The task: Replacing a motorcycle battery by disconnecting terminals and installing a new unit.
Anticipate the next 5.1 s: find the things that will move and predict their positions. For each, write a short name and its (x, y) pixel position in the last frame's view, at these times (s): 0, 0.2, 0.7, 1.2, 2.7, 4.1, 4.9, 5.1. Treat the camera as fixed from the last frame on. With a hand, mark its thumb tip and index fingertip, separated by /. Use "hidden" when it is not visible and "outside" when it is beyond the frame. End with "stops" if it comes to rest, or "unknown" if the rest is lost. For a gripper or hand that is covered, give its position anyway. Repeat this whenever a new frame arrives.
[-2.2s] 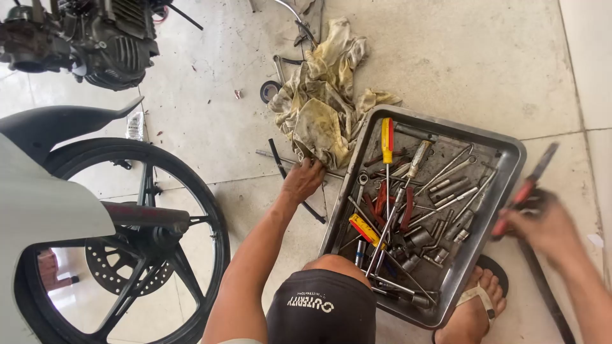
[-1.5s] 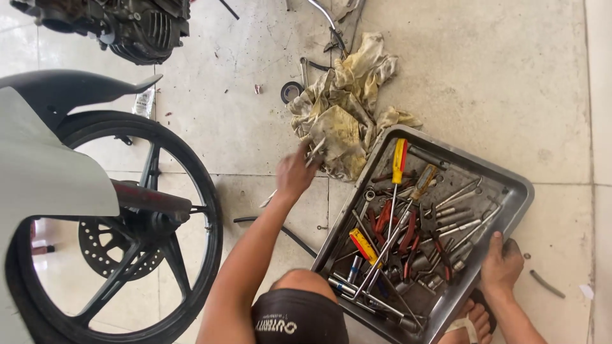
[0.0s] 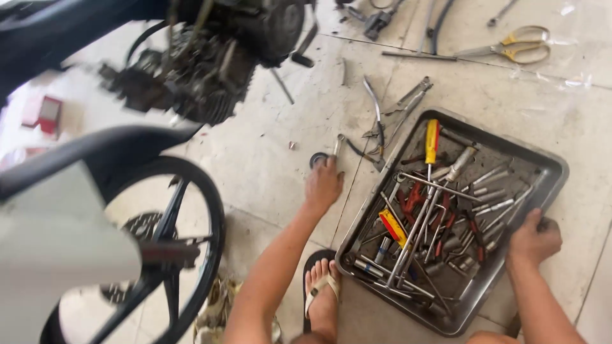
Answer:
metal tool tray with yellow screwdrivers: (451, 220) (449, 209) (448, 207) (450, 202) (446, 205) (404, 174) (369, 148) (369, 148)
black tape roll: (318, 161) (320, 152) (366, 167) (324, 126) stops
small ring spanner: (338, 147) (335, 143) (375, 209) (426, 228) hidden hidden hidden hidden
grey metal pliers: (375, 119) (375, 119) (375, 119) (370, 105) (342, 112) (369, 179) stops
steel locking pliers: (402, 105) (402, 105) (402, 105) (402, 105) (367, 124) (359, 186) stops
left hand: (340, 173)/(331, 158) (330, 156)/(328, 153) (381, 172)/(377, 162) (371, 138)/(381, 114) (365, 133)/(343, 108) (361, 135)/(351, 109) (363, 118)/(368, 82) (400, 33)/(406, 12)
right hand: (536, 212)/(533, 222) (534, 189)/(533, 200) (532, 182)/(532, 197) (532, 178)/(531, 196) (531, 176)/(527, 193) (486, 154)/(480, 169) (497, 46)/(492, 43) (495, 32)/(501, 19)

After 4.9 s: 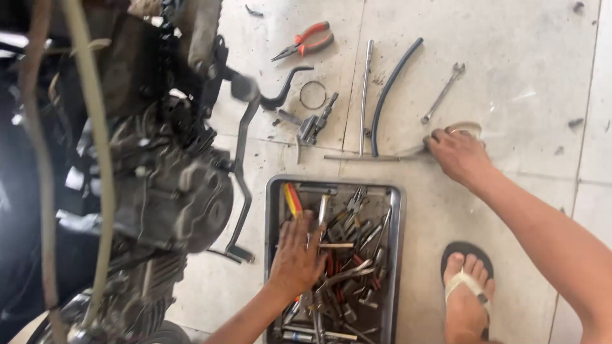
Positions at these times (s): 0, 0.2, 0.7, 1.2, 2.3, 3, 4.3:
metal tool tray with yellow screwdrivers: (335, 263) (335, 263) (335, 263) (335, 263) (345, 255) (356, 207) (417, 54)
yellow-handled scissors: (449, 140) (441, 129) (466, 83) (364, 224) stops
open-end steel spanner: (443, 93) (443, 93) (430, 98) (338, 219) hidden hidden hidden
metal chain breaker tool: (311, 125) (311, 125) (323, 141) hidden hidden hidden hidden
long T-handle socket wrench: (365, 100) (365, 100) (365, 100) (365, 100) (381, 120) (339, 51) (435, 55)
orange-handled needle-nose pliers: (306, 42) (306, 42) (306, 42) (306, 42) (306, 42) (310, 50) (438, 80)
left hand: (326, 252)/(324, 220) (346, 158)/(348, 137) (352, 149)/(353, 137) (305, 270)/(289, 263) outside (313, 295)/(304, 302) (400, 160)/(400, 168)
right hand: (442, 151)/(437, 146) (437, 135)/(440, 120) (441, 84)/(447, 82) (371, 121)/(353, 126) (397, 122)/(398, 109) (320, 57)/(308, 36) (428, 173)/(420, 175)

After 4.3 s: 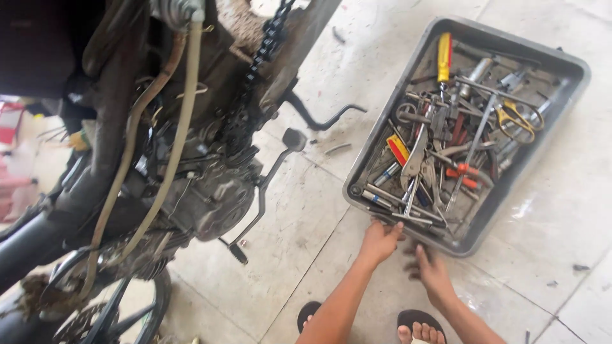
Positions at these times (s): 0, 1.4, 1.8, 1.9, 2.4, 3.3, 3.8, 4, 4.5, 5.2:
metal tool tray with yellow screwdrivers: (464, 136) outside stops
left hand: (399, 227)/(397, 231) outside unknown

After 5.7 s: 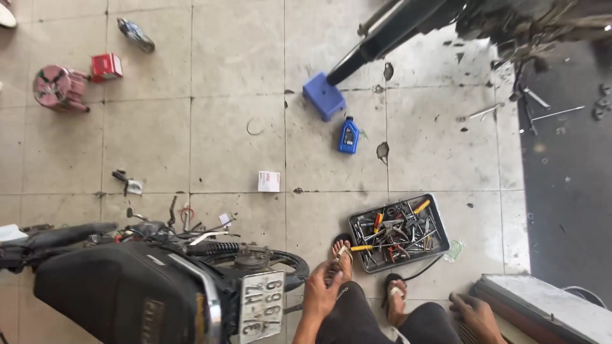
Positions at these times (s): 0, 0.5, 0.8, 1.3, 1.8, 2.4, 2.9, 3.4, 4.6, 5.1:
left hand: (341, 277)/(339, 266) (274, 278)/(271, 267) (270, 272)/(266, 262) (294, 234)/(289, 225) (418, 159)/(415, 146) (322, 108)/(319, 107) (383, 35)/(379, 34) (302, 122)/(296, 119) outside/(7, 95) outside
right hand: (453, 295)/(451, 302) (476, 293)/(481, 291) (524, 340)/(531, 343) (496, 282)/(498, 279) (497, 170)/(495, 165) (491, 129)/(490, 130) unknown

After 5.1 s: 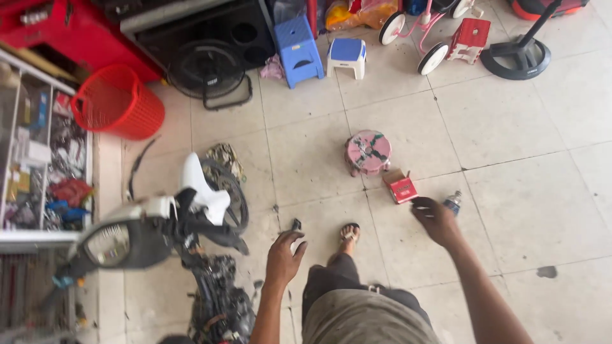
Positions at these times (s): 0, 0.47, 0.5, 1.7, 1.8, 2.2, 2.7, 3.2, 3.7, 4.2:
left hand: (305, 245)/(303, 238) (339, 117)/(337, 110) (344, 116)/(343, 109) outside outside outside outside outside outside outside
right hand: (416, 212)/(415, 203) (467, 281)/(472, 278) (467, 281)/(472, 278) outside outside outside outside outside outside outside

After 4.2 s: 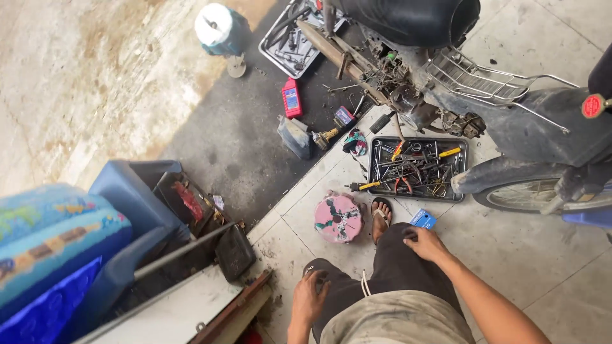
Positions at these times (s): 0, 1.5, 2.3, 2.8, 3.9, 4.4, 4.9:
blue GS battery box: (423, 221) (423, 221) (424, 212) (368, 158) (355, 142) (353, 141) (341, 136)
left hand: (327, 286)/(326, 276) (407, 160)/(413, 159) (318, 150)/(321, 147) (341, 141)/(343, 139) (347, 149)/(351, 126) (339, 147)/(349, 131) (342, 136)/(342, 116)
right hand: (406, 242)/(404, 234) (407, 188)/(417, 189) (430, 205)/(429, 211) (366, 161)/(381, 158) (374, 146)/(375, 144) (349, 149)/(365, 144) (347, 145)/(352, 138)

